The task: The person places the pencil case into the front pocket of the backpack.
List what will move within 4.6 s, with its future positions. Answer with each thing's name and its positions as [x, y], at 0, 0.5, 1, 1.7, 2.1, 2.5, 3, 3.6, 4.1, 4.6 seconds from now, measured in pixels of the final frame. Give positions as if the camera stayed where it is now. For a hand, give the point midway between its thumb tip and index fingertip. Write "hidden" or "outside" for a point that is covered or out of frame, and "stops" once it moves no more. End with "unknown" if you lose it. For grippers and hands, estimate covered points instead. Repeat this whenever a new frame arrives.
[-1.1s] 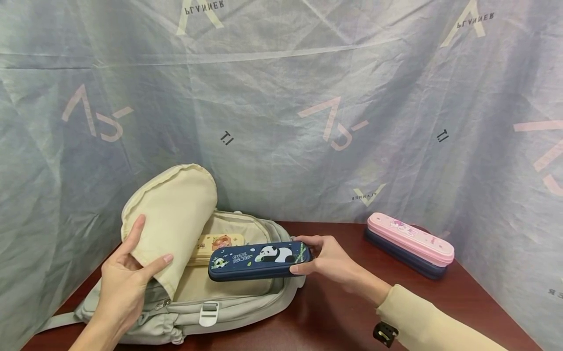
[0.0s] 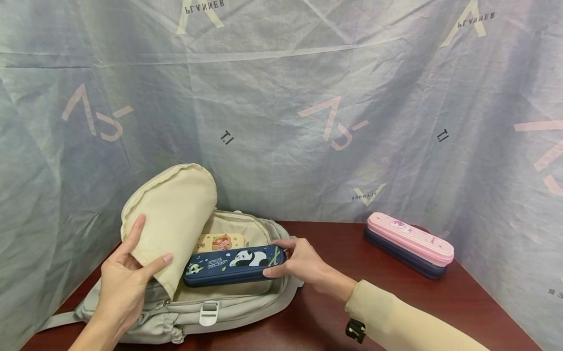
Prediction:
navy panda pencil case: [235, 265] [225, 268] [219, 268] [213, 269] stops
right hand: [266, 259] [255, 262] [247, 263] [238, 267] stops

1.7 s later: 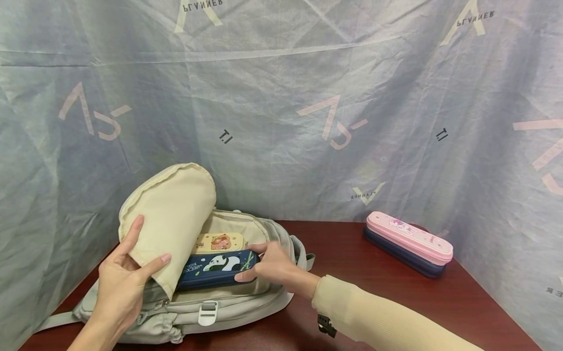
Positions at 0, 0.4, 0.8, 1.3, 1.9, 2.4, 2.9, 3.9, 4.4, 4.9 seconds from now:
right hand: [237, 266] [237, 268] [240, 265] [236, 270] [235, 270] [239, 266] [237, 268] [246, 262] [281, 258] [324, 258]

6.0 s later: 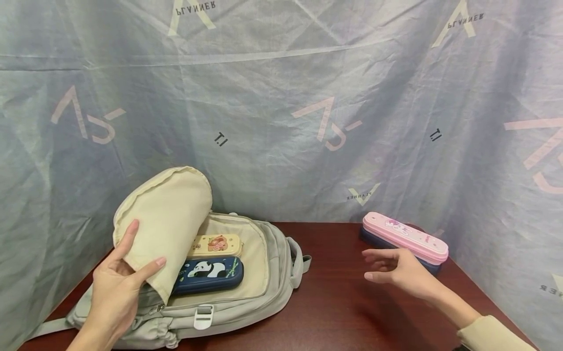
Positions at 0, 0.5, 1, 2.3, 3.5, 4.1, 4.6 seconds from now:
pink bunny pencil case: [406, 236] [406, 236] [406, 236] [404, 237] [403, 239] [393, 243] [378, 254]
right hand: [365, 263] [385, 257] [410, 252] [432, 245] [434, 245] [423, 248] [409, 257]

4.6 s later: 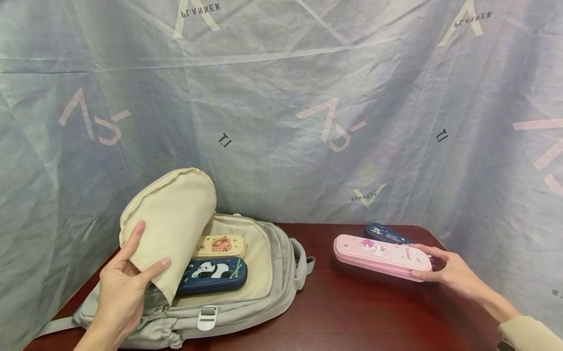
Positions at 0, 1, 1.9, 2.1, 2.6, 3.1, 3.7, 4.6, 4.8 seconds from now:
pink bunny pencil case: [383, 256] [366, 275] [352, 267] [348, 266] [340, 261] [325, 255] [303, 249] [271, 241] [264, 239]
right hand: [415, 259] [400, 274] [386, 263] [382, 262] [373, 257] [356, 251] [334, 245] [301, 235] [292, 234]

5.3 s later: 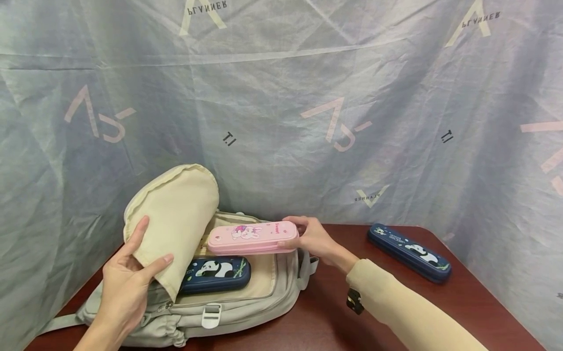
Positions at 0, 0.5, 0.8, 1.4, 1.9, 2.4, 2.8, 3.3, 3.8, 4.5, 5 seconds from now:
pink bunny pencil case: [252, 238] [244, 238] [242, 238] [237, 237] [234, 237] [230, 235] [228, 235] [225, 236] [224, 237] stops
right hand: [280, 233] [272, 234] [270, 233] [264, 234] [262, 233] [256, 231] [250, 232] [245, 234] [239, 235] [232, 236] [232, 235]

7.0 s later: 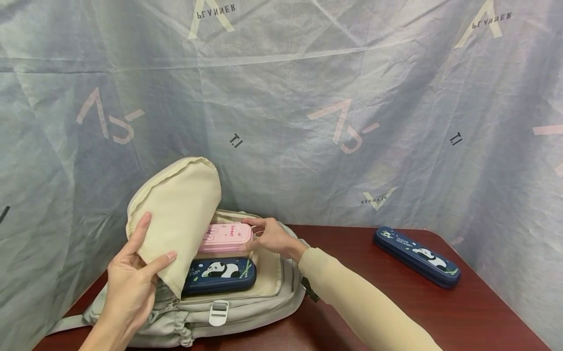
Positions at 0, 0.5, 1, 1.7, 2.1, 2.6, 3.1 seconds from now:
right hand: [241, 235] [241, 234] [242, 235] [242, 235] [243, 234] [262, 227] [312, 227]

